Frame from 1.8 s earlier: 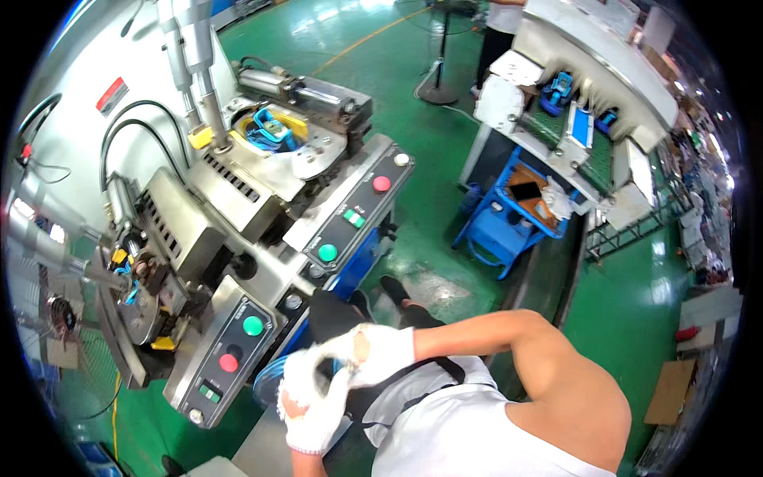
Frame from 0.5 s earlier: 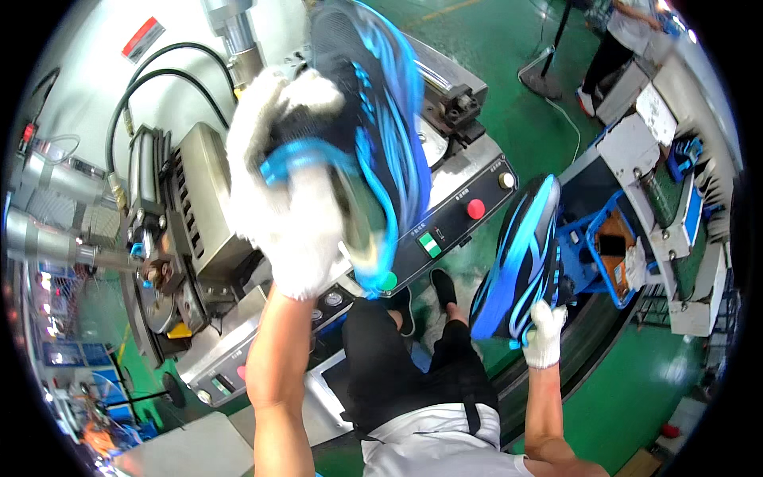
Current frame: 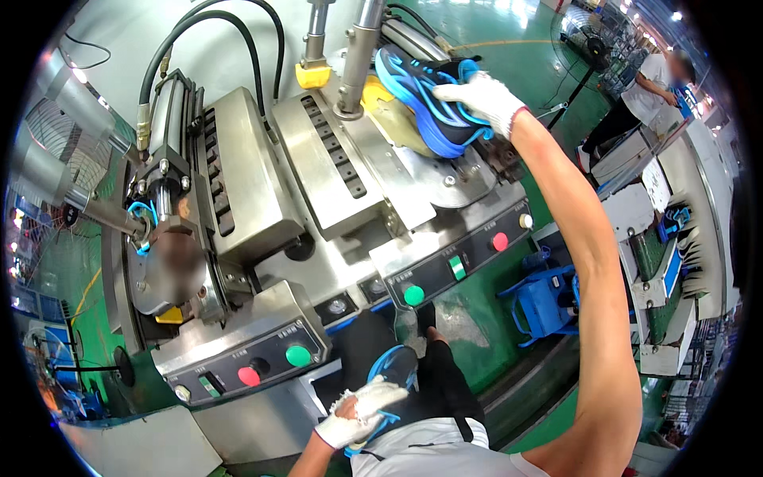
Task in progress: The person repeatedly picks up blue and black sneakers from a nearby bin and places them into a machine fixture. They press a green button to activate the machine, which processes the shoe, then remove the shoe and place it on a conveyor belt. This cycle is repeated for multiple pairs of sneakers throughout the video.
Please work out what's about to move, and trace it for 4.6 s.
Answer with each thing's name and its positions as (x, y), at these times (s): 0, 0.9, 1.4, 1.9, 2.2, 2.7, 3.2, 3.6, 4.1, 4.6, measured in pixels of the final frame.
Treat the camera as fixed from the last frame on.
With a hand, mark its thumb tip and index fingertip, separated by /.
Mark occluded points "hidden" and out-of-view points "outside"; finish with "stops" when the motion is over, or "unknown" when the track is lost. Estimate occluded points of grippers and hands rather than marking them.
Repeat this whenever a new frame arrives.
blue and black sneaker: (429, 101) (409, 115) (418, 93) stops
blue and black sneaker: (384, 388) (381, 384) (383, 398) (476, 381) (595, 364) (686, 333) (679, 300) (681, 277) stops
left hand: (380, 411)/(403, 393) (378, 408)/(391, 392) (374, 404)/(387, 380) (481, 387)/(499, 364) (588, 420)/(614, 412) (490, 404)/(509, 389) (431, 397)/(434, 381) (380, 402)/(378, 388) outside outside
right hand: (440, 92)/(457, 90) (390, 112)/(412, 97) (378, 306)/(387, 256) (474, 430)/(500, 382) (537, 395)/(555, 380) (674, 333)/(666, 345) (687, 293)/(685, 303) (574, 335)/(573, 328) (360, 403)/(347, 383) (361, 405)/(350, 388)

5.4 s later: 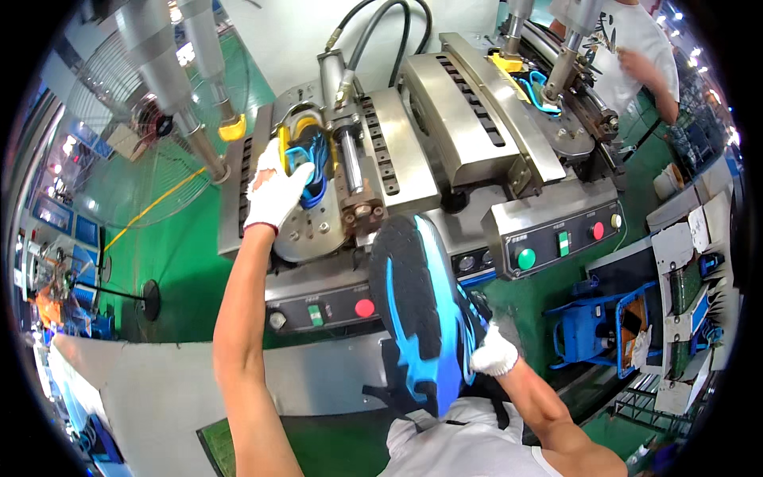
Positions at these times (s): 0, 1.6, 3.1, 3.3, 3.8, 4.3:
blue and black sneaker: (308, 165) (285, 385) (343, 393) (424, 367) (612, 364) (692, 289)
blue and black sneaker: (427, 312) (321, 160) (298, 154) stops
left hand: (310, 170)/(276, 141) (305, 400)/(284, 396) (333, 393)/(323, 387) (436, 381)/(429, 371) (568, 406)/(595, 382) (508, 372)/(517, 349)
right hand: (464, 365)/(443, 309) (310, 149)/(320, 136) (399, 383)/(395, 331) (430, 404)/(437, 358) (601, 382)/(608, 378) (699, 281)/(701, 285)

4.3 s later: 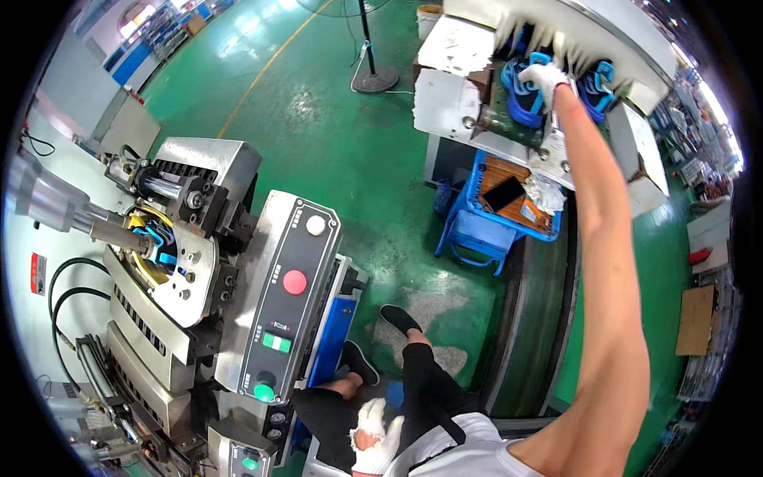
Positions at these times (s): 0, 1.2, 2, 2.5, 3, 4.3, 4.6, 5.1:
left hand: (401, 420)/(384, 400) outside/(339, 475) outside outside outside unknown
right hand: (523, 74)/(532, 71) (321, 437)/(318, 421) (317, 446)/(316, 431) (321, 439)/(317, 425) (341, 469)/(327, 459) (323, 448)/(324, 444) (319, 454)/(317, 444) (319, 457)/(318, 445)

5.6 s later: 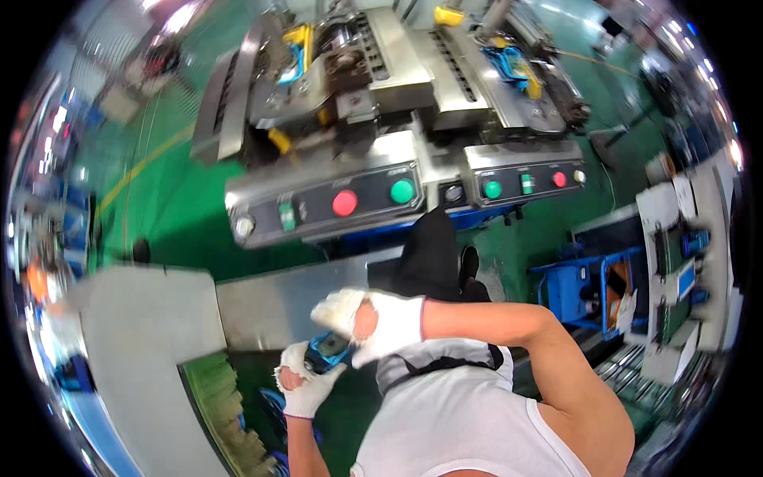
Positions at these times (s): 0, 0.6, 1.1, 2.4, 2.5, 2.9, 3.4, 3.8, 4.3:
blue and black sneaker: (509, 66) (509, 66) (502, 73) (431, 262) (429, 253) (426, 266) (433, 273) (461, 288) (620, 314)
blue and black sneaker: (328, 352) (516, 271) (543, 269) (507, 70) (505, 71) (506, 70) (521, 52) stops
left hand: (343, 364)/(316, 349) (512, 128)/(511, 91) (506, 52)/(500, 40) (413, 300)/(437, 286) (418, 289)/(431, 286) (400, 310)/(431, 291) (413, 306)/(430, 287) (439, 286)/(452, 269) (626, 359)/(656, 350)
right hand: (356, 351)/(326, 309) (526, 300)/(520, 274) (557, 299)/(538, 291) (500, 63)/(513, 61) (497, 65)/(510, 65) (495, 63)/(512, 64) (470, 149)/(484, 114) (484, 231)/(511, 196) (592, 336)/(618, 340)

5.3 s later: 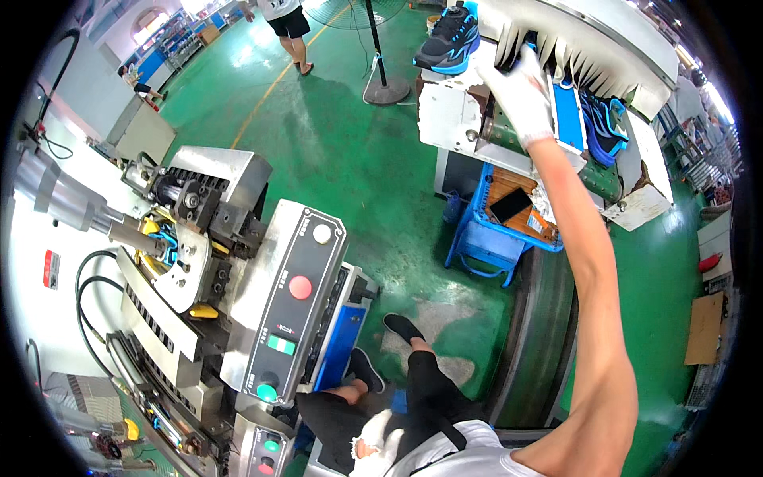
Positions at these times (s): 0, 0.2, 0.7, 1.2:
blue and black sneaker: (448, 42) (453, 46) (457, 154) (347, 446)
left hand: (399, 432)/(387, 413) (402, 425)/(393, 406) (386, 435)/(365, 411) outside/(315, 468)
right hand: (479, 66)/(520, 52) (429, 16)/(461, 22) (482, 207)/(487, 138) (375, 439)/(352, 397)

